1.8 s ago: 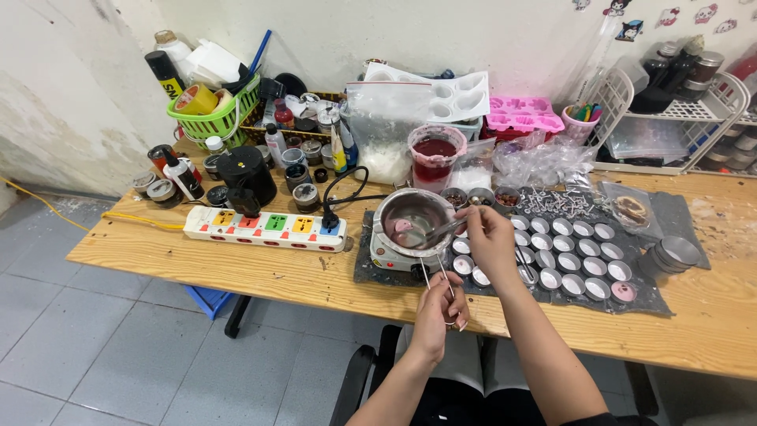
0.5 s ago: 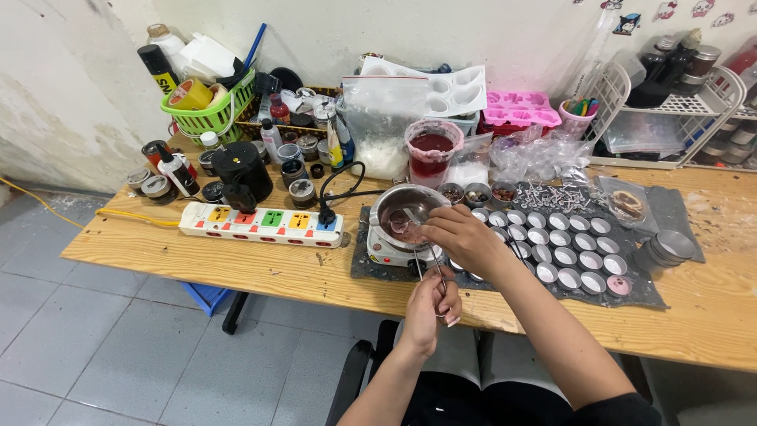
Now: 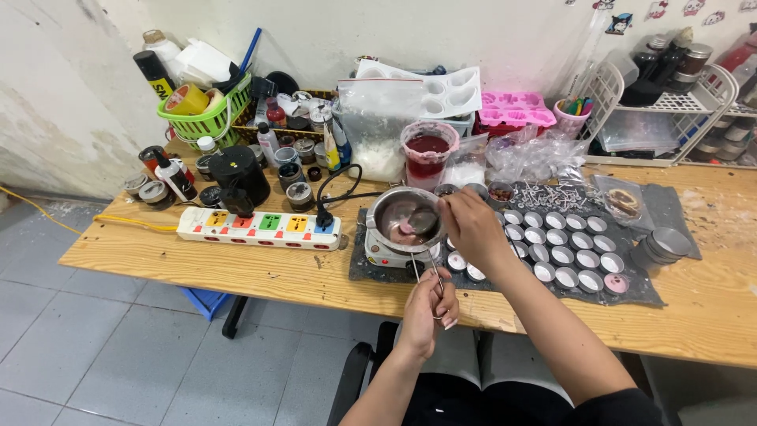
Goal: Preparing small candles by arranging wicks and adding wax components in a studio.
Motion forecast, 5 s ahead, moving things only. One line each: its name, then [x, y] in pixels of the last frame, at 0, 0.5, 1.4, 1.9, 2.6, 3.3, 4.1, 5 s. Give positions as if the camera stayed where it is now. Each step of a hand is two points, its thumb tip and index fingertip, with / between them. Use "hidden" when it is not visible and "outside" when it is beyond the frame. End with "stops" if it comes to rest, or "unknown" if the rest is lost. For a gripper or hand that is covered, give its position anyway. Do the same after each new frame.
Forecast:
right hand: [442, 205]/[444, 204] [437, 220]/[433, 212] [447, 237]/[433, 225] [450, 216]/[447, 210] [439, 231]/[434, 219] [443, 220]/[437, 211] [443, 227]/[440, 217] [452, 215]/[444, 214]

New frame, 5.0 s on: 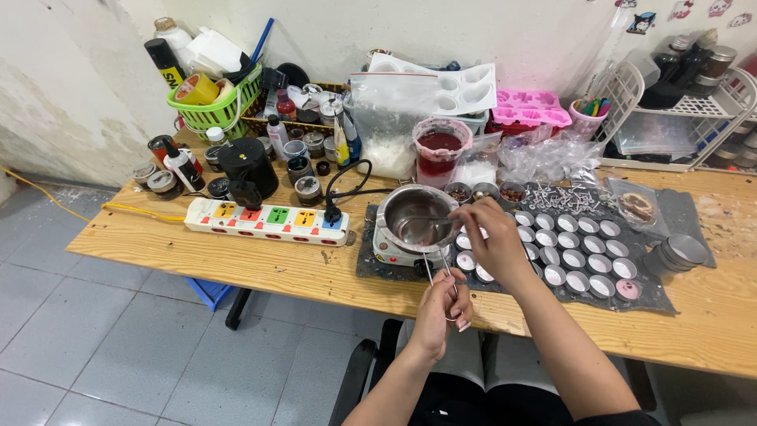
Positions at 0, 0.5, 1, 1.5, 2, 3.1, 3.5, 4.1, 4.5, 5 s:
metal spoon: [445, 221] [440, 209] [444, 216] [439, 212] [438, 213] [439, 212] [436, 237] [432, 262] stops
metal tweezers: hidden hidden hidden [532, 259] [532, 259] [532, 259] [532, 259] [532, 259] [527, 248] [525, 213]
left hand: [449, 278]/[463, 281] [450, 279]/[465, 281] [454, 280]/[467, 283] [454, 279]/[468, 283] [455, 279]/[469, 282] [454, 278]/[467, 282] [452, 276]/[469, 283] [437, 269]/[453, 283] [442, 269]/[452, 282] [443, 270]/[451, 284]
right hand: [462, 215]/[453, 213] [457, 224]/[453, 216] [453, 230]/[452, 221] [452, 227]/[450, 218] [449, 230]/[447, 221] [451, 236]/[448, 220] [457, 262]/[447, 246] [451, 323]/[450, 283] [519, 248]/[530, 245] [533, 229]/[541, 228]

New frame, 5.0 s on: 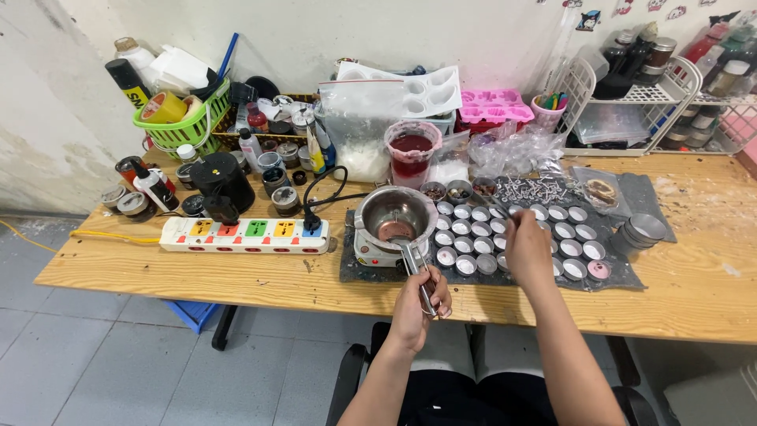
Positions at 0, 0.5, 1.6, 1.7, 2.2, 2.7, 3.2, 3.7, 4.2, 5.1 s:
metal tweezers: [499, 209] [407, 209] [531, 196] [577, 194] [601, 211] [624, 228] [647, 244] [661, 251] [455, 200] [566, 245]
pink wax disc: [598, 270] [598, 270] [598, 270] [598, 270] [598, 270] [598, 270] [598, 270] [610, 259] [431, 208] [436, 223]
left hand: [424, 271]/[433, 284] [424, 273]/[434, 284] [422, 268]/[430, 280] [423, 268]/[432, 281] [427, 265]/[436, 276] [428, 262]/[438, 272] [429, 262]/[438, 272] [428, 265]/[438, 274] [434, 270]/[446, 276] [435, 266]/[446, 274]
right hand: [509, 224]/[515, 222] [428, 212]/[421, 209] [523, 202]/[522, 198] [556, 202]/[557, 197] [594, 195]/[594, 198] [597, 197]/[601, 192] [629, 245]/[638, 236] [643, 252]/[646, 244] [446, 201]/[445, 189] [558, 243]/[563, 242]

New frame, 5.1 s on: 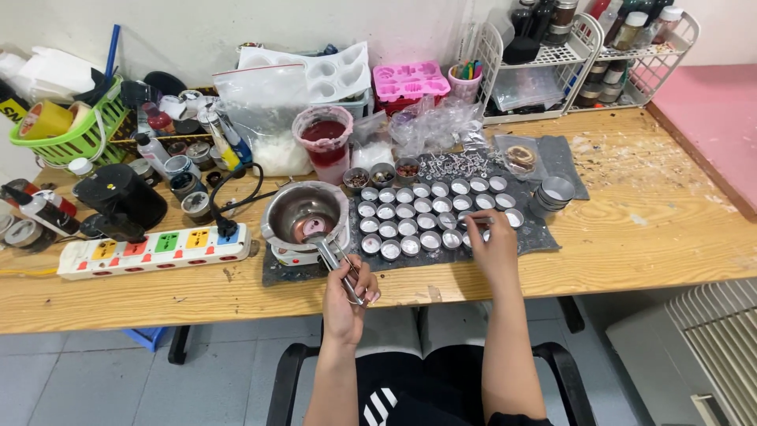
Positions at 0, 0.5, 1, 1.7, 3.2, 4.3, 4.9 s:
steel melting pot with wire handle: [305, 215] [309, 216] [311, 215] [323, 211] [318, 210] stops
metal spoon: [332, 259] [335, 262] [336, 258] [349, 256] [342, 251] stops
metal tweezers: [472, 221] [474, 224] [475, 225] [464, 226] [469, 218] [514, 230] [553, 229]
left hand: [345, 262]/[357, 269] [346, 263]/[358, 270] [350, 265]/[363, 272] [356, 262]/[371, 267] [350, 257]/[377, 250] [345, 256]/[370, 248] [345, 255]/[369, 247]
right hand: [470, 219]/[475, 217] [465, 223]/[467, 218] [462, 218]/[471, 216] [382, 294]/[358, 271] [479, 228]/[484, 225] [516, 228]/[521, 226] [549, 217]/[555, 217]

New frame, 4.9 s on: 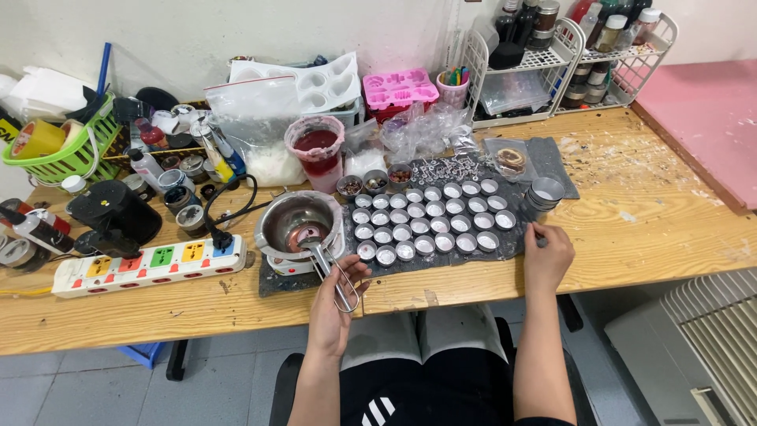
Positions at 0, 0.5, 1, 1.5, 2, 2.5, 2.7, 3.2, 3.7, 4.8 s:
steel melting pot with wire handle: [299, 225] [297, 224] [296, 226] [298, 229] [302, 232] [303, 232] [302, 234] [308, 230] [305, 232] [323, 238]
metal spoon: [324, 263] [322, 263] [322, 265] [325, 267] [318, 272] [319, 273] [321, 277] [316, 267] [308, 244] [337, 234]
metal tweezers: [537, 235] [521, 233] stops
pink wax disc: [307, 234] [307, 234] [307, 234] [307, 234] [307, 234] [307, 234] [307, 234] [307, 234] hidden [327, 252]
aluminium tealight cup: [505, 220] [502, 220] [497, 219] [494, 227] [491, 238] stops
left hand: [331, 268]/[356, 259] [330, 269]/[355, 259] [328, 270]/[354, 261] [332, 272]/[360, 261] [334, 278]/[358, 263] [333, 280]/[356, 268] [332, 284]/[353, 266] [330, 283]/[354, 265] [334, 276]/[350, 267] [292, 292]/[282, 276]
right hand: [533, 224]/[539, 224] [483, 252]/[508, 218] [480, 238]/[498, 209] [446, 226]/[451, 201] [346, 287]/[330, 276] [349, 314]/[330, 289] [344, 305]/[332, 273] [350, 316]/[319, 281] [322, 252]/[319, 245] [359, 241]/[349, 234]

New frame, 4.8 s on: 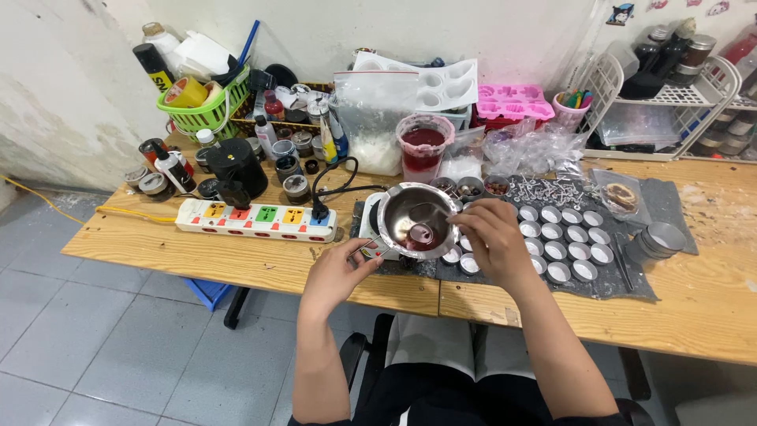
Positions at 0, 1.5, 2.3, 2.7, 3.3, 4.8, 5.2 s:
steel melting pot with wire handle: [418, 220] [399, 211] [401, 211] [402, 211] stops
metal spoon: [439, 218] [415, 221] [419, 217] [412, 219] [425, 213] [420, 214] [420, 217]
pink wax disc: [420, 234] [399, 230] [411, 228] [410, 227] [399, 217] [400, 225] [411, 228]
left hand: [381, 262]/[372, 247] [373, 258]/[356, 241] [375, 257]/[359, 242] stops
right hand: [459, 229]/[451, 220] [428, 223]/[422, 217] [432, 222]/[424, 216] [432, 221]/[426, 218] [442, 225]/[439, 219] [436, 218]/[433, 213] [436, 225]/[427, 217]

